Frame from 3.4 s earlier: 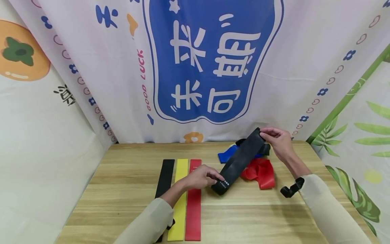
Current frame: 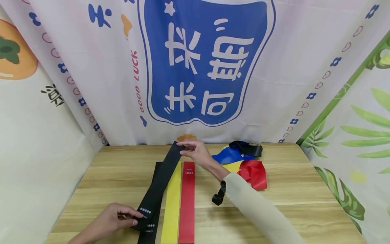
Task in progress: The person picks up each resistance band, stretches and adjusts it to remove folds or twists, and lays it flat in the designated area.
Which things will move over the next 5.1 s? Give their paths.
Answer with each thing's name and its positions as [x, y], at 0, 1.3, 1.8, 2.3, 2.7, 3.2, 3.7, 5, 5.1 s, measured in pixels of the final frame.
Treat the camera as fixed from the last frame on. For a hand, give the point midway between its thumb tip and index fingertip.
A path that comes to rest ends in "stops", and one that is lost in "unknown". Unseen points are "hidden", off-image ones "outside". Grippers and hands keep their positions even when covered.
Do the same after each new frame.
black resistance band: [160, 184] [142, 193] [140, 195] stops
left hand: [135, 219] [123, 230] [121, 232] [121, 233] [122, 232] [121, 232] [122, 231] [132, 211] [133, 210]
right hand: [173, 148] [150, 156] [146, 160] [145, 162] [145, 163] [145, 164] [146, 163] [153, 159] [155, 159]

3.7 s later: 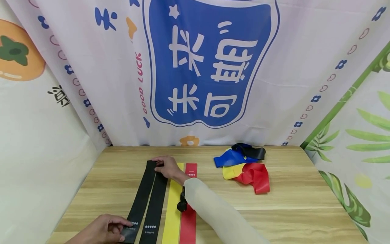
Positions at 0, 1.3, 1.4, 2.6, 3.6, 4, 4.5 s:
left hand: [124, 231] [134, 212] [135, 211] [159, 193] [184, 175] [192, 169] [205, 163]
right hand: [148, 164] [156, 160] [157, 160] [195, 163] [223, 160] [230, 157] [233, 153]

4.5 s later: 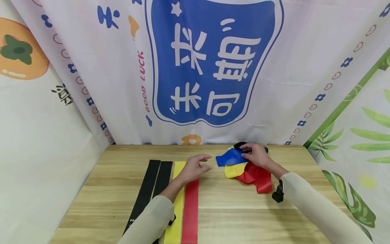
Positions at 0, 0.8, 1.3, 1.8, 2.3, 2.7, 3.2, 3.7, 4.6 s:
blue resistance band: [232, 157] [232, 157] [232, 157] [233, 158] [234, 157] [234, 152] [231, 150] [231, 150] [236, 149]
left hand: [207, 162] [218, 160] [221, 159] [221, 160] [220, 156] [218, 152] [216, 146] [217, 145] [224, 147]
right hand: [235, 152] [232, 151] [229, 150] [228, 150] [230, 147] [232, 140] [231, 135] [232, 134] [232, 128]

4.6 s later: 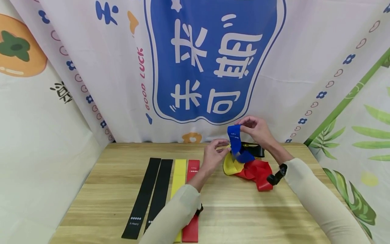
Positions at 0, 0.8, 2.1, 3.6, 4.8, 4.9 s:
blue resistance band: [237, 147] [236, 147] [239, 147] [240, 138] [239, 147] [238, 147]
left hand: [224, 145] [224, 137] [226, 138] [235, 141] [227, 166] [227, 169]
right hand: [232, 126] [231, 126] [230, 128] [237, 108] [245, 107] [245, 107]

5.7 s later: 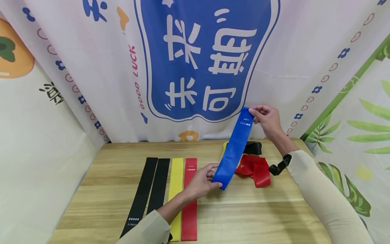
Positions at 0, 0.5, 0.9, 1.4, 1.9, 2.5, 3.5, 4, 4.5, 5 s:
blue resistance band: [235, 148] [230, 154] [227, 158] [221, 163] [216, 169] [213, 182] [207, 192] [206, 197] stops
left hand: [216, 174] [210, 176] [209, 181] [207, 192] [203, 200] [203, 216] [201, 226] [200, 229] [200, 233] [200, 235]
right hand: [244, 109] [242, 116] [236, 119] [230, 123] [222, 129] [213, 139] [202, 150] [199, 155] [198, 157] [197, 157]

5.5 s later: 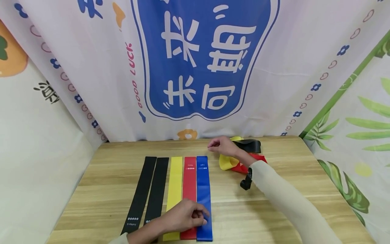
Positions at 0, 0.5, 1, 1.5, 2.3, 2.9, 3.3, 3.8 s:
left hand: [203, 220] [205, 195] [209, 178] [206, 155] [213, 144] [218, 142] [220, 143] [220, 145]
right hand: [203, 148] [220, 144] [235, 145] [242, 149] [245, 152] [240, 153] [239, 153] [242, 152]

